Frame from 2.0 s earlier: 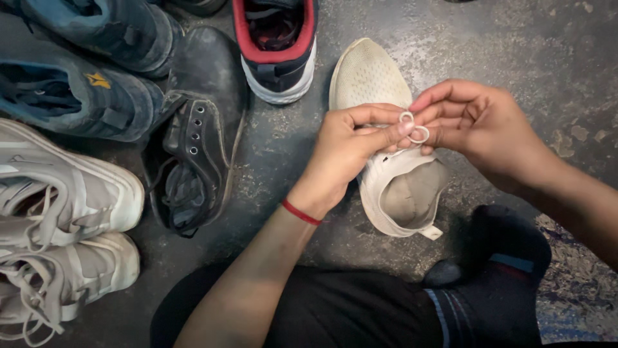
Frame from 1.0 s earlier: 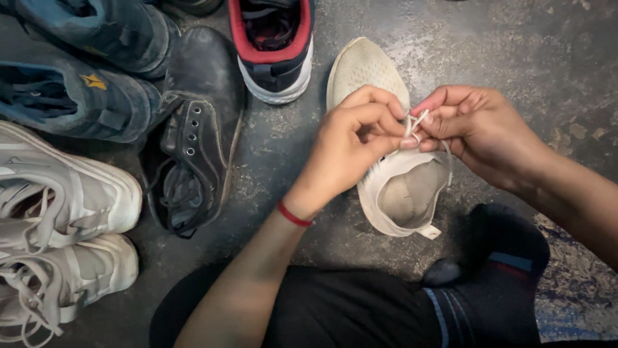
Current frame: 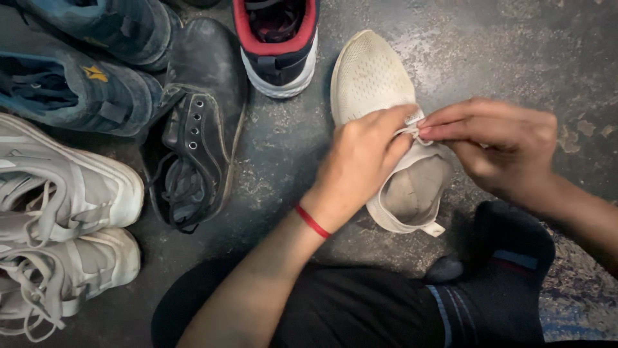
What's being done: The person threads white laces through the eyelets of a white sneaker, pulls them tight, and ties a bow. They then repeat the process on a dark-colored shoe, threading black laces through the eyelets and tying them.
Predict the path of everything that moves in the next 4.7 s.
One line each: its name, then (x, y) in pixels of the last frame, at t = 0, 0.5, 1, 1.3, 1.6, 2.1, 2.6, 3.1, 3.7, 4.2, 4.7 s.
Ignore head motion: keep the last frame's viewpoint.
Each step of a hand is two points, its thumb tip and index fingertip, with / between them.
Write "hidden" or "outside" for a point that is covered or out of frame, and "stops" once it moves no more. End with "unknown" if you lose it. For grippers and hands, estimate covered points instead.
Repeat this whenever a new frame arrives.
cream knit sneaker: (388, 133) (388, 133) (388, 133) (388, 133) (388, 133) (388, 133) (444, 154) (433, 197) (438, 203) (430, 204) (420, 205)
cream knit sneaker: hidden hidden hidden hidden hidden outside outside outside (132, 344) (459, 194) (511, 168)
white shoelace: (413, 130) (411, 132) (405, 131) (405, 129) (406, 129) (447, 174) hidden hidden hidden hidden hidden
left hand: (407, 136)/(413, 109) (404, 128)/(411, 120) (380, 126)/(381, 115) (368, 133)/(370, 125) (364, 132)/(366, 126) (378, 121)/(356, 120) (449, 268)/(379, 243) outside outside (506, 313)/(498, 322) (563, 325)/(520, 273)
right hand: (448, 122)/(432, 133) (444, 127)/(430, 132) (456, 118)/(450, 118) (468, 119)/(459, 121) (470, 118)/(461, 120) (458, 156)/(462, 119) (491, 196)/(467, 166) (483, 226)/(459, 188) (471, 220)/(449, 183) (495, 194)/(474, 134) (519, 186)/(512, 118)

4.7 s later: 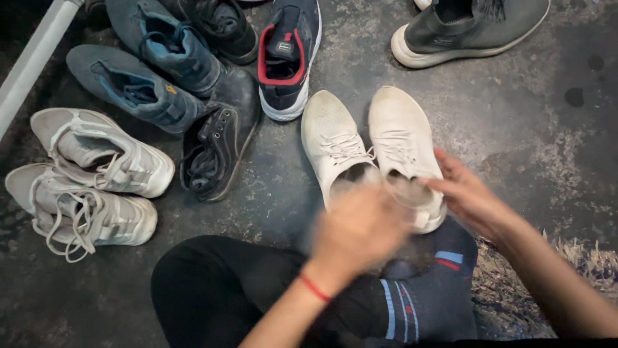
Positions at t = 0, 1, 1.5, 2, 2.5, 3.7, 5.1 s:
cream knit sneaker: (336, 147) (344, 113) (341, 144) (340, 140) (333, 138) (400, 178) outside
cream knit sneaker: (406, 157) (417, 102) (403, 134) (402, 131) (390, 135) outside outside
left hand: (413, 224)/(392, 195) (314, 173)/(315, 133) (313, 182)/(320, 150) (315, 182)/(316, 150) (358, 217)/(353, 185) (400, 302)/(403, 312) outside
right hand: (426, 183)/(429, 149) (442, 159)/(451, 126) (434, 168)/(429, 147) (432, 169)/(431, 143) (388, 215)/(398, 175) (521, 309)/(516, 292) outside

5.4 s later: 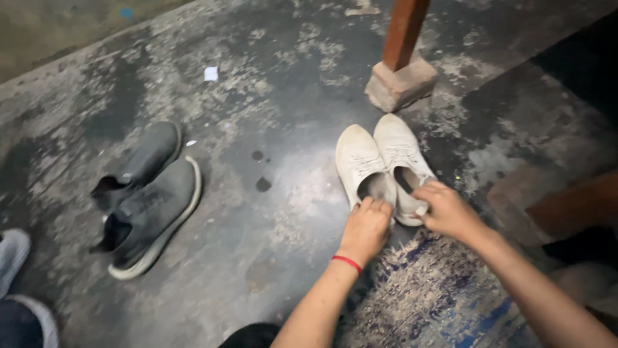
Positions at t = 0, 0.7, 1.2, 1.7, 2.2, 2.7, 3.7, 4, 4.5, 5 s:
cream knit sneaker: (405, 164) hidden hidden hidden hidden hidden hidden hidden hidden (326, 203)
black leather shoe: outside outside outside outside outside outside outside outside outside (185, 309)
left hand: (388, 227)/(388, 211) outside/(184, 324) outside outside outside outside outside outside outside (172, 341)/(160, 332)
right hand: (412, 216)/(412, 195) (249, 326)/(224, 297) outside outside outside outside outside outside outside (209, 314)/(200, 291)

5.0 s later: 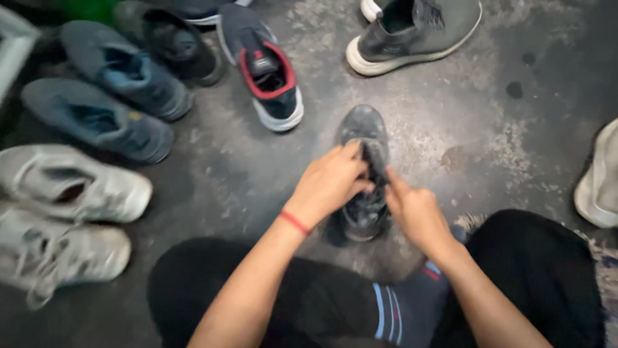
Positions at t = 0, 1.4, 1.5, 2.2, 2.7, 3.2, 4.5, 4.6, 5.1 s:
black shoelace: hidden (418, 116) (410, 125) (388, 128) (393, 107) (399, 111) (416, 150) stops
left hand: (367, 193)/(362, 178) (344, 146)/(342, 121) (354, 150)/(358, 130) (332, 134)/(341, 106) (343, 130)/(358, 109) (354, 166)/(342, 142) stops
right hand: (387, 194)/(388, 168) (435, 127)/(409, 122) (426, 135)/(408, 127) (399, 126)/(408, 113) (356, 148)/(354, 146) (376, 135)/(376, 130) (354, 139)/(352, 133) (354, 139)/(352, 133) (352, 145)/(349, 135)

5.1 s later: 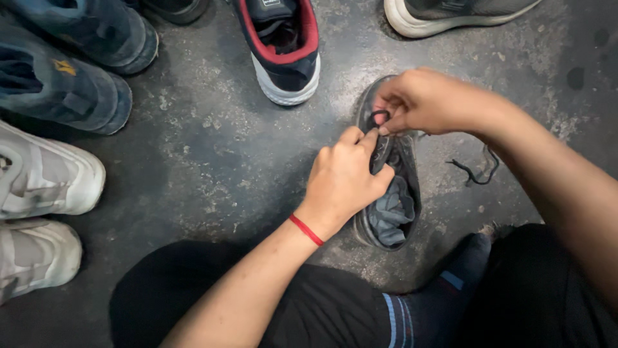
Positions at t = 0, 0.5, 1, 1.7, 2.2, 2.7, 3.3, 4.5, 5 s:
black leather shoe: (389, 162) (386, 166) (388, 169) (387, 163) (394, 162) (392, 155) (402, 159) (416, 152) (412, 152)
black shoelace: (483, 157) (473, 105) (480, 113) (490, 122) (499, 124) (504, 120) (465, 116) (465, 108) (463, 108)
left hand: (387, 165)/(375, 132) (383, 168)/(375, 135) (384, 166)/(382, 137) (373, 166)/(377, 144) (362, 167)/(377, 147) (365, 158)/(371, 135) (400, 167)/(398, 120) (425, 161)/(432, 134) (420, 151)/(421, 138)
right hand: (385, 131)/(383, 115) (383, 132)/(387, 96) (406, 189)/(403, 170) (385, 174)/(397, 160) (384, 165)/(389, 165) (397, 202)/(403, 197) (416, 253)/(406, 246) (460, 137)/(451, 131) (454, 138)/(440, 136)

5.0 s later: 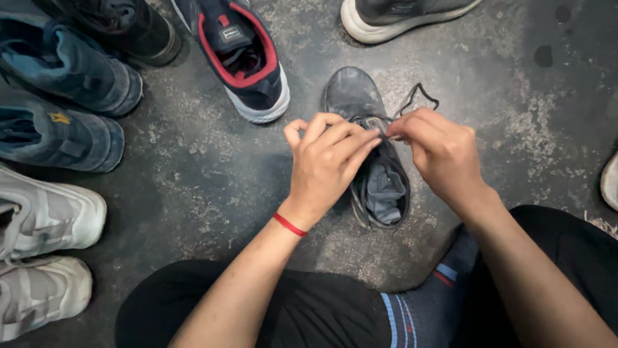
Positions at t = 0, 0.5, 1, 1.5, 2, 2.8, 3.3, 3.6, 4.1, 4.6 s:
black leather shoe: (367, 147) (362, 143) (363, 142) (356, 155) (333, 164) (325, 164) (326, 163) (327, 163) (331, 162) (339, 160)
black shoelace: (410, 99) (403, 99) (404, 108) (413, 101) (392, 110) (388, 108) (391, 106) (392, 107) (394, 108) (403, 109)
left hand: (375, 145)/(374, 133) (382, 148)/(372, 148) (407, 136)/(370, 157) (377, 168)/(367, 147) (364, 184)/(359, 160) (363, 187)/(358, 162) (365, 188)/(362, 164) (366, 189)/(364, 166) (348, 172)/(346, 163) (356, 169)/(351, 170)
right hand: (409, 128)/(394, 128) (390, 138)/(384, 128) (408, 120)/(401, 111) (400, 135)/(397, 128) (380, 153)/(392, 144) (380, 154)/(398, 146) (379, 154)/(400, 146) (375, 148)/(388, 146) (371, 153)/(377, 140) (368, 155)/(377, 143)

